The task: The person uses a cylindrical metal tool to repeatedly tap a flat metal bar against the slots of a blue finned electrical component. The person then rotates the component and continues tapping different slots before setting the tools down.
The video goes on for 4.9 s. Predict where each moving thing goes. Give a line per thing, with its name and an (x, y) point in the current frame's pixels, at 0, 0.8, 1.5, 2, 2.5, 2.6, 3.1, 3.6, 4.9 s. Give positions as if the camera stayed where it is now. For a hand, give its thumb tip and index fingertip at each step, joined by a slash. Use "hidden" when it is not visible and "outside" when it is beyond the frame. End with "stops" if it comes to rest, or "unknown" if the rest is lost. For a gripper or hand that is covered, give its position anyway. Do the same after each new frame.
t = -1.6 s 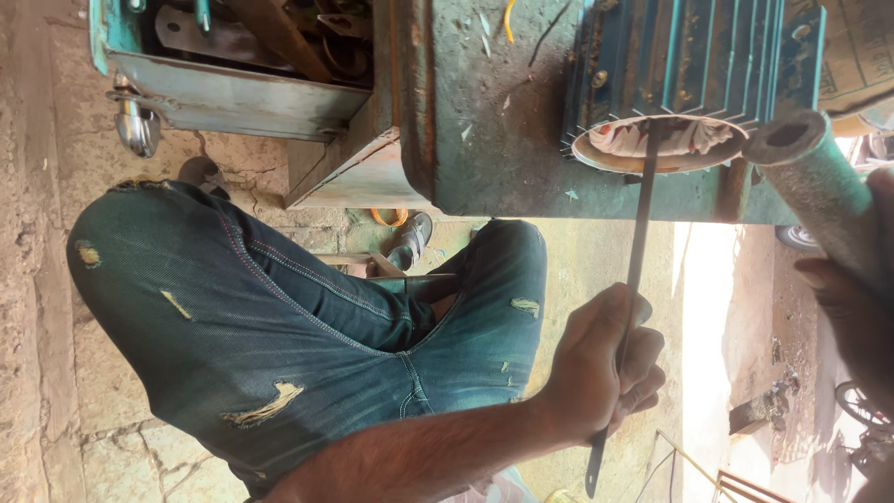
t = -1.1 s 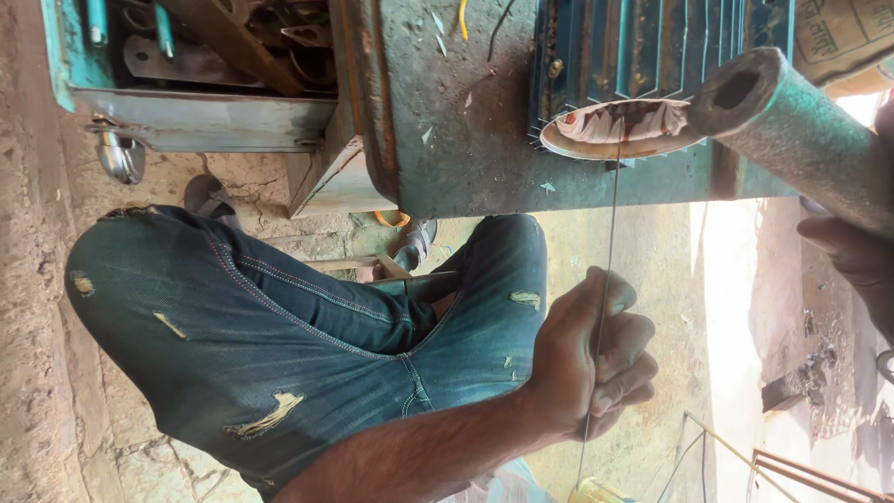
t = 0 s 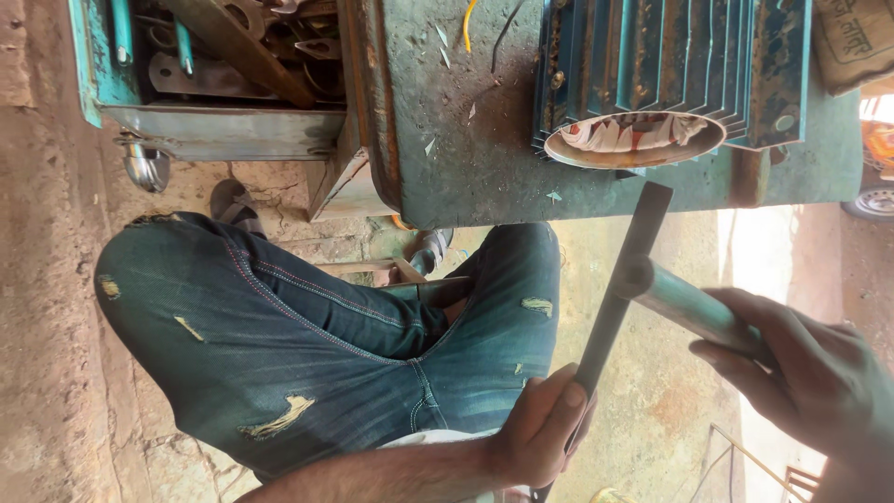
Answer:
blue finned motor housing: (654, 77) (654, 77) (654, 77) (734, 56) (769, 37) (774, 15) (741, 20) outside outside
flat metal bar: (603, 335) (507, 281) (568, 186) (657, 49) stops
cylindrical metal pipe tool: (705, 314) (740, 276) outside stops
left hand: (572, 387)/(582, 417) (518, 356)/(506, 334) (867, 1)/outside outside outside outside outside outside outside
right hand: (696, 350)/(710, 294) (712, 291)/(718, 257) (890, 145)/outside outside outside outside outside outside outside

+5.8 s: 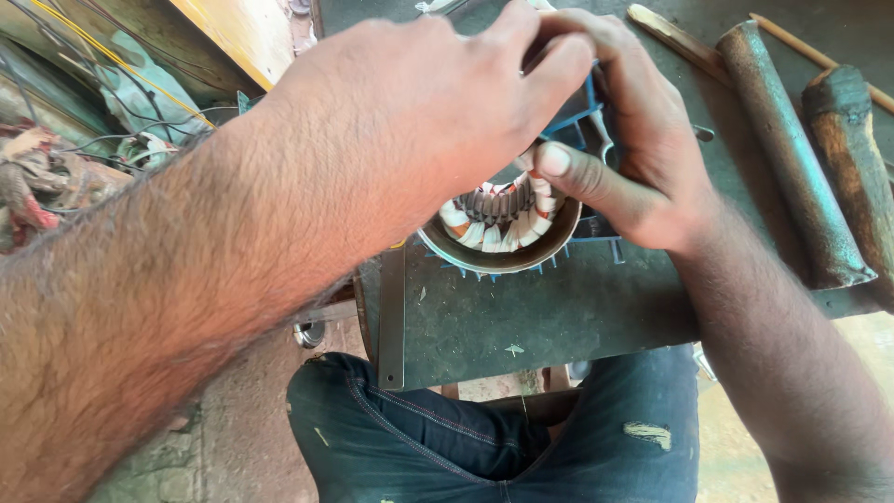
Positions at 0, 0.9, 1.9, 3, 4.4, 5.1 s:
blue finned motor housing: (517, 196) (509, 229) (508, 246) (496, 197) (464, 222) (488, 213)
left hand: (469, 148)/(548, 47) (513, 186)/(620, 78) (541, 173)/(591, 143) (504, 290)/(421, 187) (439, 270)/(405, 221) (427, 245)/(421, 188)
right hand: (533, 164)/(554, 27) (518, 219)/(519, 44) (531, 202)/(527, 73) (524, 252)/(551, 156) (494, 320)/(518, 220) (580, 194)/(589, 126)

